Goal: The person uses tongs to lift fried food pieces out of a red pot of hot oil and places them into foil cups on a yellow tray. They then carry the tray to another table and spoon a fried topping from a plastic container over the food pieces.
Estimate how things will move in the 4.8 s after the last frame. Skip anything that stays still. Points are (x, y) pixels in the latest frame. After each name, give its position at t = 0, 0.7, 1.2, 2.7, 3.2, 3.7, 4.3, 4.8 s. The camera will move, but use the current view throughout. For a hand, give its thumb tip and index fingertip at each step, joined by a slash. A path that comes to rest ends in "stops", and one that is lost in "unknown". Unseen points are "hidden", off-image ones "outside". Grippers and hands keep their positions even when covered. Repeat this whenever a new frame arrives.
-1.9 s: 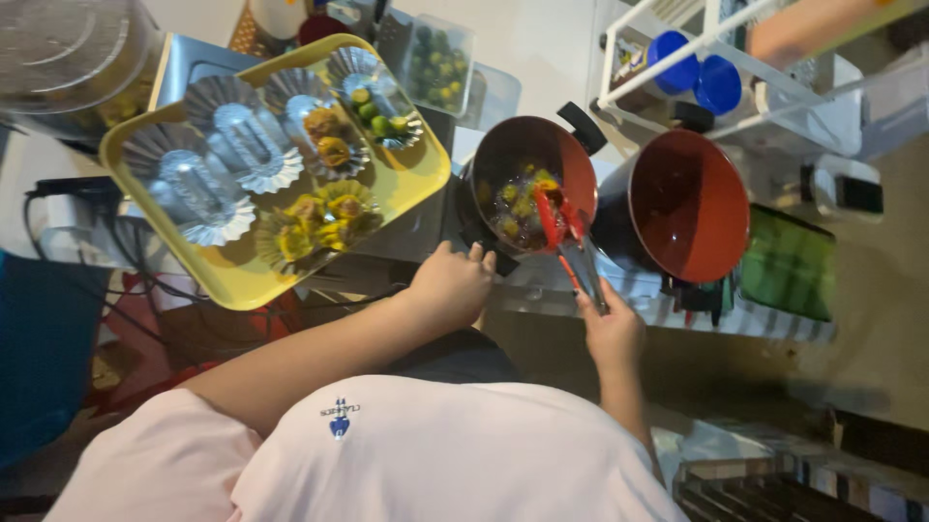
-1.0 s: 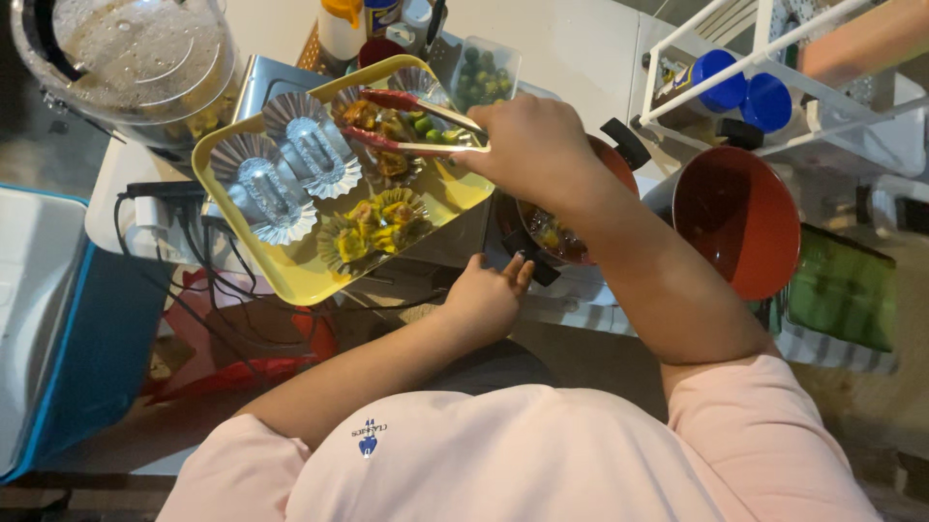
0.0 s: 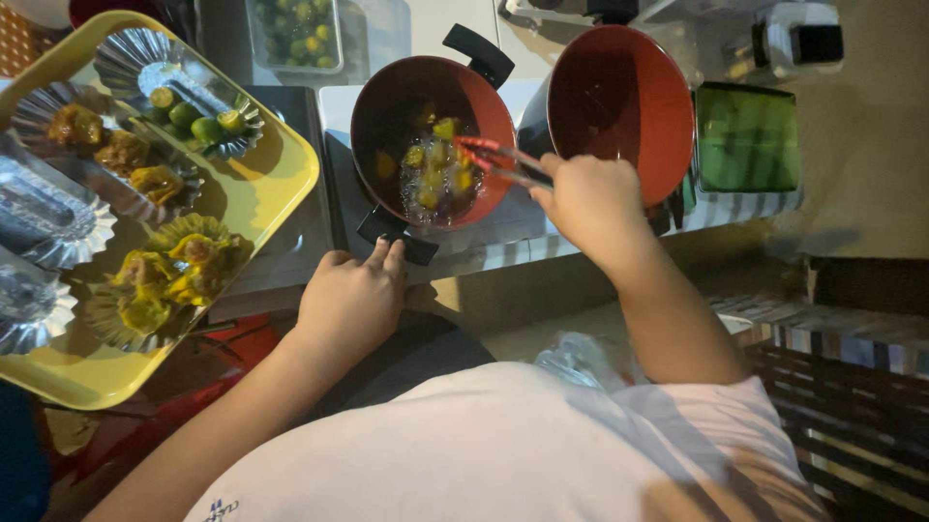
red-tipped metal tongs: (508, 162) (471, 181) (501, 191) (228, 97) (169, 134) (175, 60) (175, 69) (485, 66)
golden fried dumpling: hidden hidden (431, 170) (124, 85) (74, 128) (99, 112) stops
left hand: (387, 283)/(391, 244) (400, 275)/(393, 240) (391, 278)/(394, 237) (394, 300)/(398, 244) (402, 285)/(400, 240) (400, 286)/(400, 240) (398, 284)/(399, 240) (401, 298)/(400, 245)
right hand: (531, 196)/(547, 175) (500, 213)/(500, 163) (548, 223)/(547, 189) (322, 147)/(313, 94) (264, 164)/(258, 105) (259, 102)/(260, 39) (252, 112)/(255, 57) (501, 125)/(486, 92)

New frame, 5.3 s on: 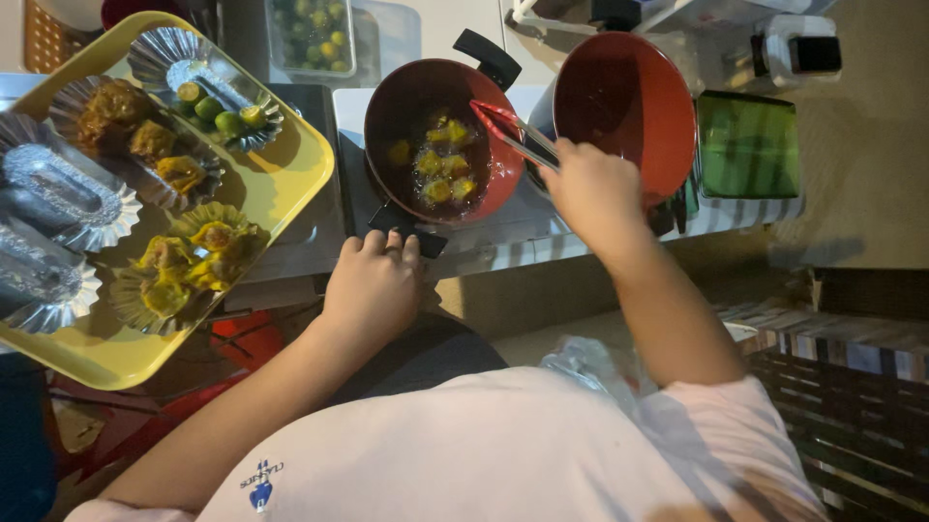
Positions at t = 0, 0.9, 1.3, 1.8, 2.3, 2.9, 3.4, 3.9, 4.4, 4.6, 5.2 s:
red-tipped metal tongs: (520, 138) (463, 147) (485, 162) (512, 189) (160, 208) (282, 145) (514, 145) (503, 185) (482, 116) (457, 138) (513, 155)
golden fried dumpling: hidden (418, 151) (415, 131) (450, 143) (54, 196) (90, 211) stops
left hand: (412, 273)/(404, 246) (403, 268)/(404, 234) (416, 278)/(407, 235) (400, 288)/(403, 242) (408, 278)/(408, 242) (399, 291)/(405, 244) (409, 287)/(403, 245) (405, 275)/(405, 242) stops
right hand: (543, 175)/(561, 157) (489, 164)/(495, 142) (524, 199)/(533, 165) (537, 220)/(553, 187) (257, 237)/(244, 175) (384, 203)/(380, 147) (550, 201)/(564, 180) (537, 202)/(541, 168) (501, 142)/(513, 113) (481, 163)/(483, 125) (558, 162)/(559, 143)

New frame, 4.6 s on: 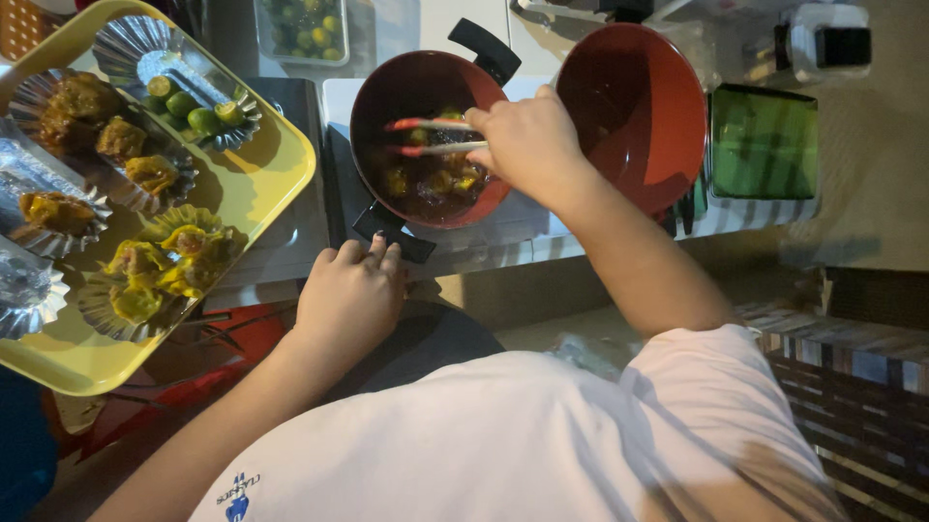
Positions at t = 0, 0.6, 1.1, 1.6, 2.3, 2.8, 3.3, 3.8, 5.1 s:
red-tipped metal tongs: (447, 136) (506, 156) (512, 126) (515, 145) (524, 136) (489, 167) (471, 153) (457, 156) (489, 166)
right hand: (472, 163)/(475, 122) (554, 166)/(555, 145) (555, 146)/(555, 109) (554, 163)/(551, 129) (564, 154)/(563, 116) (532, 177)/(521, 143) (516, 176)/(512, 137) (493, 181)/(485, 135) (527, 191)/(525, 160)

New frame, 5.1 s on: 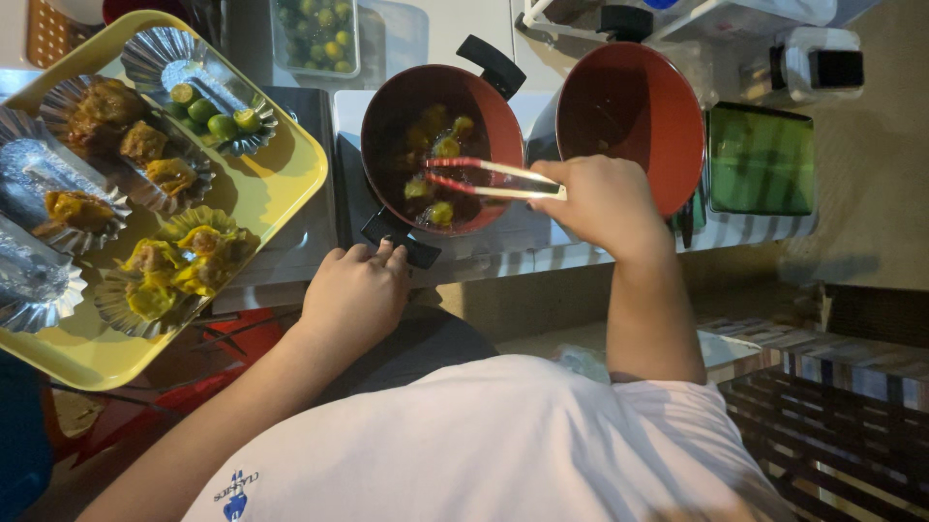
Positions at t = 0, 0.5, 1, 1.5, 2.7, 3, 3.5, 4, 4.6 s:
red-tipped metal tongs: (496, 178) (520, 155) (514, 167) (496, 165) (516, 142) (521, 162) (508, 183) (518, 185) (506, 174)
right hand: (533, 203)/(531, 173) (556, 186)/(558, 151) (549, 191)/(552, 167) (529, 190)/(529, 163) (558, 193)/(570, 165) (552, 223)/(569, 196) (535, 236)/(555, 214) (554, 220)/(558, 170) (549, 190)/(546, 155)

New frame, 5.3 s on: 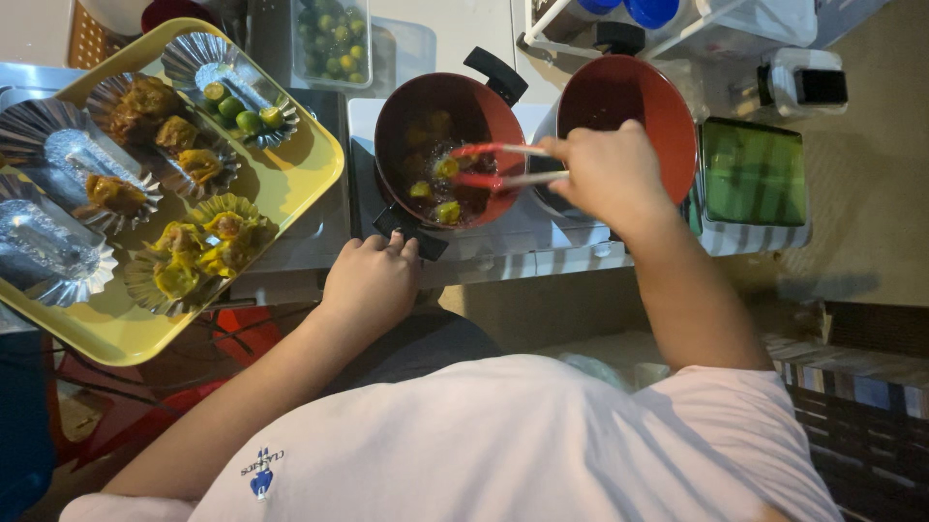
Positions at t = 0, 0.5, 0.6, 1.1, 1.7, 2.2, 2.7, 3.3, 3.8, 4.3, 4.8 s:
red-tipped metal tongs: (511, 165) (499, 167) (497, 169) (496, 164) (504, 132) (487, 138) (497, 134) (461, 149) (507, 177) (516, 195) (175, 121)
golden fried dumpling: hidden hidden hidden hidden hidden (424, 148) (424, 148) (429, 148) (435, 149) (452, 148) (78, 127)
right hand: (555, 187)/(546, 148) (536, 189)/(531, 155) (535, 188)/(530, 163) (531, 182)/(541, 175) (533, 168)/(544, 139) (522, 172)/(522, 140) (530, 170)/(535, 130) (494, 170)/(485, 135) (547, 218)/(548, 172) (547, 234)/(554, 192) (246, 141)/(231, 85)

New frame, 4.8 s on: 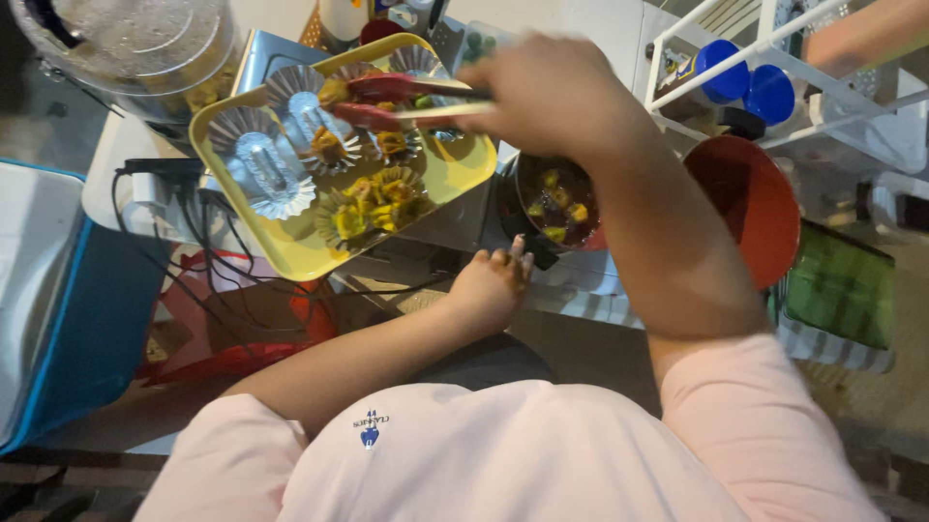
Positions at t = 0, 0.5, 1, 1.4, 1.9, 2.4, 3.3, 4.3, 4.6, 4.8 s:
red-tipped metal tongs: (418, 101) (400, 77) (662, 211) (638, 212) (625, 204) (647, 231) (379, 53) (636, 226) (631, 225) (643, 225)
golden fried dumpling: (334, 93) (319, 121) stops
golden fried dumpling: hidden hidden (583, 215) (583, 215) (596, 211) (583, 206) (302, 69) (312, 99) stops
left hand: (511, 291)/(526, 253) (510, 286)/(525, 252) (515, 287)/(521, 259) (517, 275)/(516, 264) (523, 272)/(521, 265) (517, 285)/(525, 256) (518, 286)/(525, 260) (503, 288)/(521, 257) (516, 291)/(525, 258) (510, 284)/(523, 258)
right hand: (465, 128)/(465, 85) (438, 99)/(460, 61) (701, 239)/(698, 207) (675, 239)/(667, 206) (653, 229)/(651, 203) (675, 267)/(678, 235) (420, 65)/(423, 24) (671, 248)/(664, 211) (664, 244)/(654, 210) (679, 253)/(676, 217)

